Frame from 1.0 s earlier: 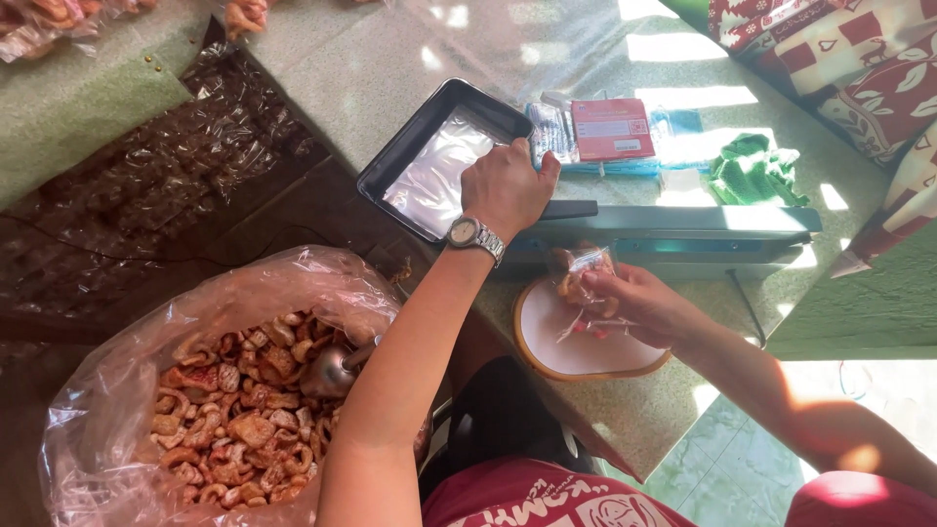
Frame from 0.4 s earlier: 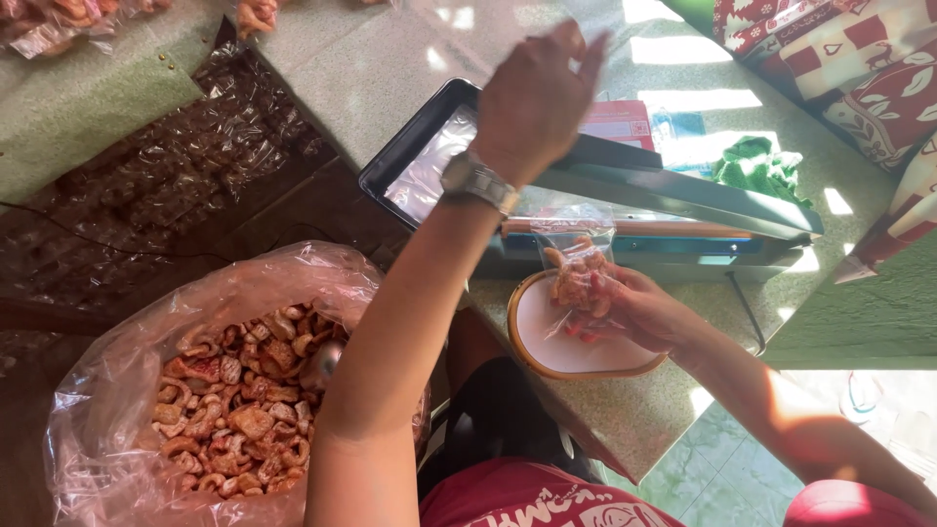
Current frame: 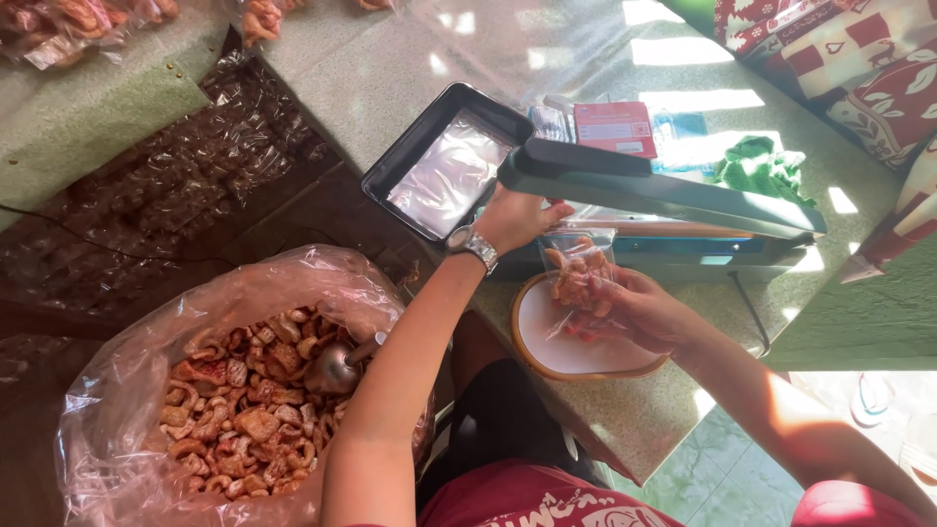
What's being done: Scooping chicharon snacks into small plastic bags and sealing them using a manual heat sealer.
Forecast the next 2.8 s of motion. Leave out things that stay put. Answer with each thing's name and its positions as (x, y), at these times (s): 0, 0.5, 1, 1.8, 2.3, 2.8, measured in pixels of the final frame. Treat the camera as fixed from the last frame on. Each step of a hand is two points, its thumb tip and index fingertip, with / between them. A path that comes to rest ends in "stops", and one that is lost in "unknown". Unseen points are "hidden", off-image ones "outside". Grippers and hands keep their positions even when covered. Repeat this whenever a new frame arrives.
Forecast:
small clear bag of chicharon: (580, 275) (475, 314) (422, 385) hidden hidden hidden
small empty clear plastic bag: hidden hidden hidden hidden (464, 187) (246, 385)
left hand: (572, 206)/(559, 202) (494, 313)/(473, 284) (133, 509)/(113, 469) (237, 514)/(243, 479) (278, 491)/(282, 459) (224, 398)/(228, 378)
right hand: (587, 283)/(571, 281) (487, 358)/(466, 310) (419, 358)/(423, 362) (424, 187)/(424, 175) (449, 198)/(450, 194) (255, 375)/(262, 366)

